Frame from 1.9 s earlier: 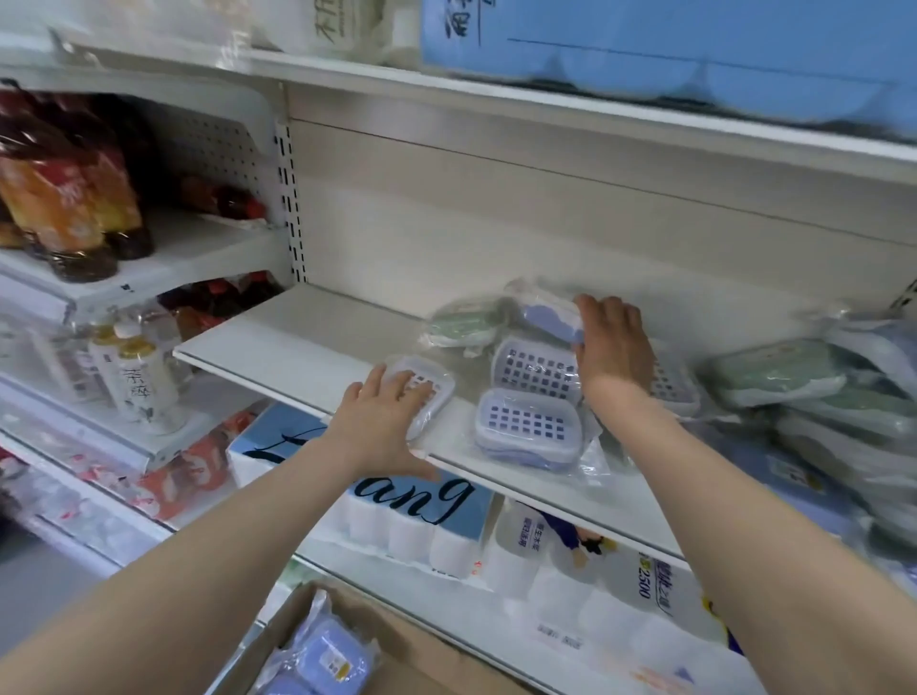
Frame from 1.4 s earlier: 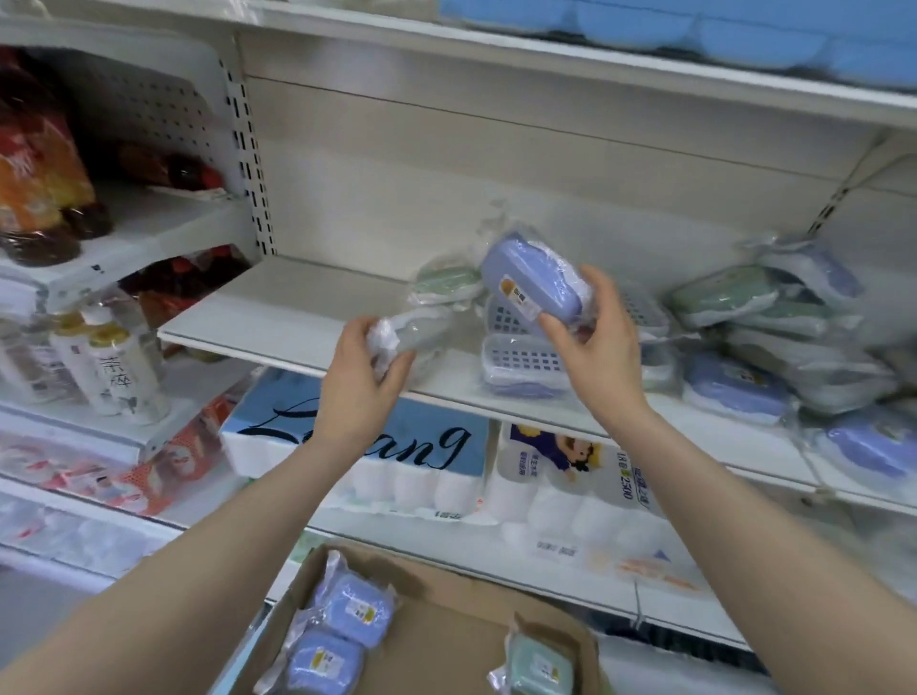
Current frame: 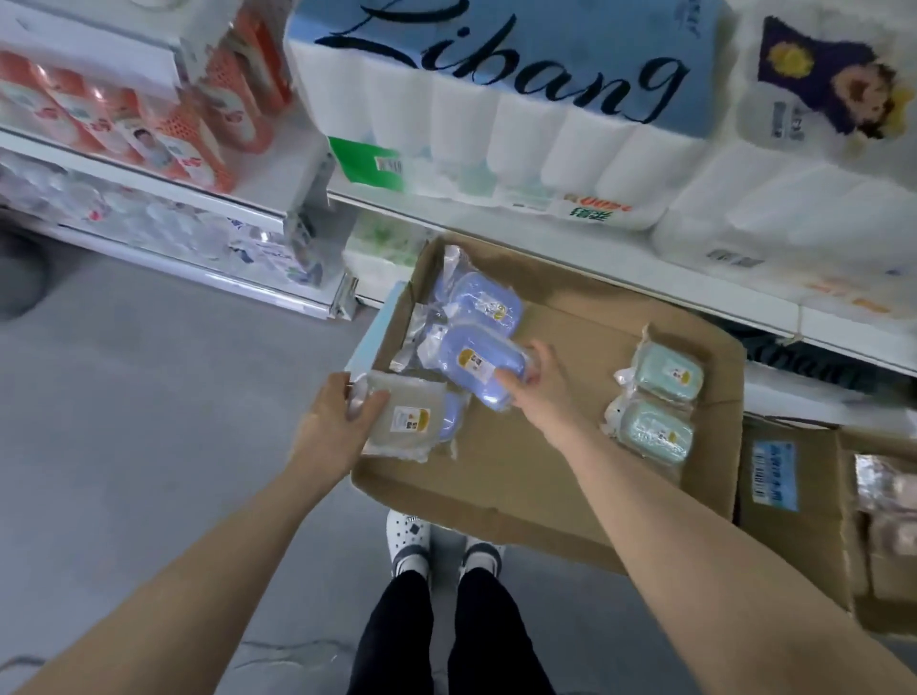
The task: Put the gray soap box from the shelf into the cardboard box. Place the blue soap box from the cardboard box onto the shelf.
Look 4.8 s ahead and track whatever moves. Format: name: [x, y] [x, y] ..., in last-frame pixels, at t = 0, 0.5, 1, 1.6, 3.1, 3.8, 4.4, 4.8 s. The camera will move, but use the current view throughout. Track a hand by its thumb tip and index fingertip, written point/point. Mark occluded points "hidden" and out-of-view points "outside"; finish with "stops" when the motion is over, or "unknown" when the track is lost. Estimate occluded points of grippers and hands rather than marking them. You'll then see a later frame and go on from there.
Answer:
gray soap box: [404, 418] [410, 432] [542, 415] [884, 500] [805, 468] [832, 483] stops
blue soap box: [483, 363] [448, 363] stops
left hand: [387, 387]/[362, 388] [389, 405]/[372, 413] [527, 371]/[511, 371] [882, 450]/[806, 420] [851, 484]/[843, 448] outside outside outside
right hand: [493, 376]/[514, 347] [476, 368]/[484, 340] [637, 426]/[639, 412] outside/[883, 503] [821, 466]/[823, 457] outside outside outside

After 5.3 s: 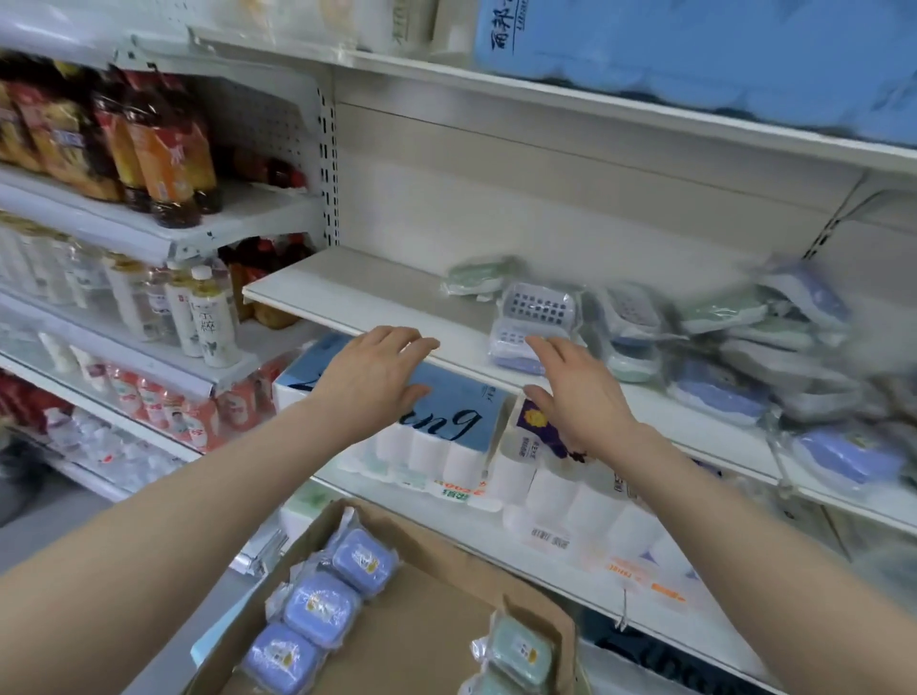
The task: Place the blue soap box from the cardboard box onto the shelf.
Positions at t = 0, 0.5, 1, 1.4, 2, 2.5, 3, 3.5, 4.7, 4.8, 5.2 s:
green soap box: [474, 279] [474, 279] [493, 273] [477, 291] [423, 291] [318, 405] [196, 636] [201, 662] outside outside [517, 681]
blue soap box: [521, 348] [521, 348] [523, 346] [516, 335] [479, 316] [403, 444] outside outside outside stops
left hand: [420, 391]/[424, 346] [457, 305]/[457, 267] [481, 293]/[477, 257] [462, 313]/[457, 281] [424, 310]/[414, 275] [327, 443]/[289, 400] [199, 669]/[168, 621] [195, 694]/[177, 641] outside/[477, 647] [465, 686]/[480, 643] [475, 659]/[489, 620]
right hand: [529, 385]/[533, 338] [524, 367]/[532, 328] [532, 374]/[540, 338] [529, 357]/[535, 328] [479, 326]/[505, 318] [416, 458]/[436, 439] outside/[319, 673] outside/[281, 684] outside [535, 691]/[553, 692] [543, 680]/[555, 668]

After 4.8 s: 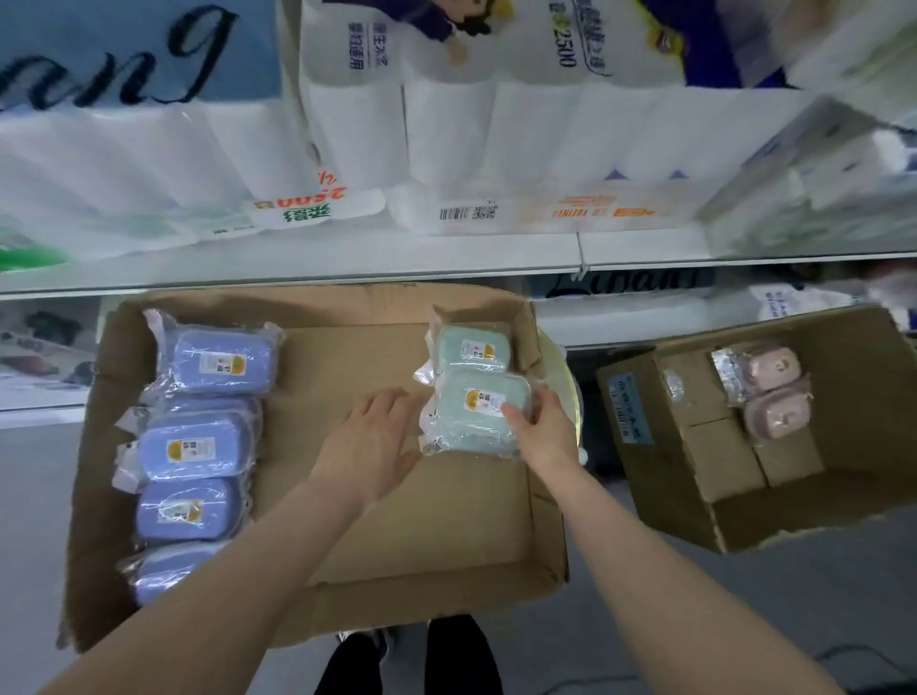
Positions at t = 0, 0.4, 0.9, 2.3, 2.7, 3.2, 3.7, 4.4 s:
left hand: [419, 449]/[420, 393] [421, 414]/[422, 362] [313, 354]/[315, 274] unknown
right hand: [505, 401]/[525, 388] [511, 386]/[521, 365] [511, 301]/[516, 248] unknown

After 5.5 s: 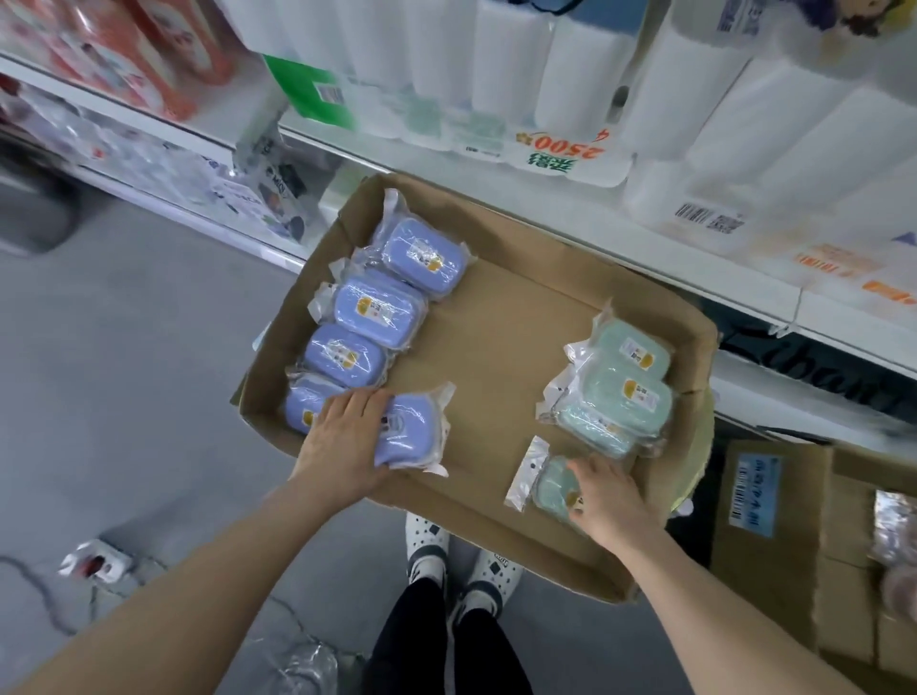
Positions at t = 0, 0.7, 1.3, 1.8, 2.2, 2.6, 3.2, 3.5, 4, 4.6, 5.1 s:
blue soap box: [401, 430] [354, 361] [346, 360] stops
left hand: [386, 472]/[385, 403] [322, 365]/[346, 301] [554, 139]/[623, 36] unknown
right hand: [570, 504]/[566, 457] [508, 412]/[507, 368] [876, 191]/outside unknown

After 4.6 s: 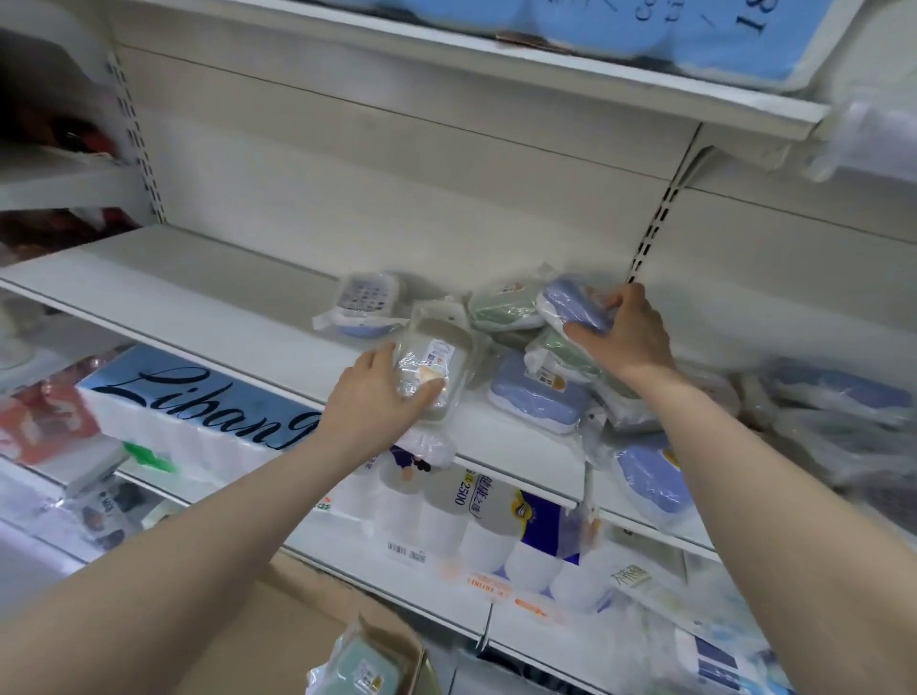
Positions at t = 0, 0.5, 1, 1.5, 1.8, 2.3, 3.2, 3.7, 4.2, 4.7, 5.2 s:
gray soap box: [431, 367] [417, 358] [220, 472] outside outside [13, 687] outside outside outside outside outside
blue soap box: [575, 308] [562, 319] [367, 502] [128, 693] [109, 624] [88, 604] [77, 650] hidden hidden hidden hidden
left hand: [437, 378]/[395, 345] [419, 415]/[384, 343] [176, 556]/[163, 462] outside outside outside outside outside outside outside outside
right hand: [567, 325]/[607, 307] [548, 362]/[601, 298] [349, 553]/[407, 482] outside/[191, 662] [106, 655]/[159, 595] [96, 640]/[131, 580] outside outside outside outside outside

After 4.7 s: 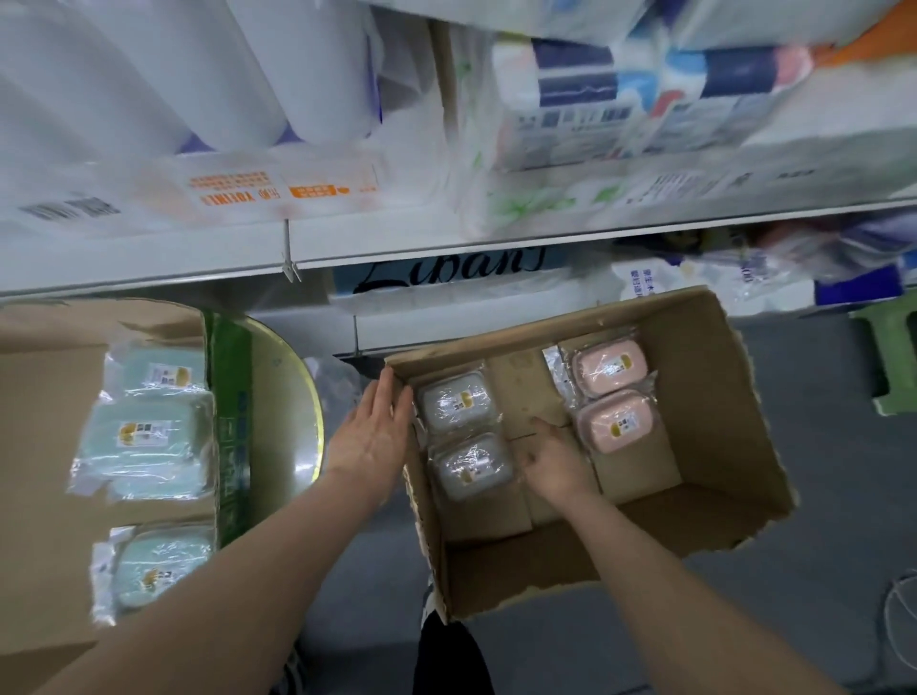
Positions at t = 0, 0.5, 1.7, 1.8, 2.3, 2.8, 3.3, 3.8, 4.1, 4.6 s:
left hand: [397, 441]/[404, 373] [292, 462]/[305, 394] unknown
right hand: [521, 447]/[531, 415] [495, 467]/[485, 389] unknown

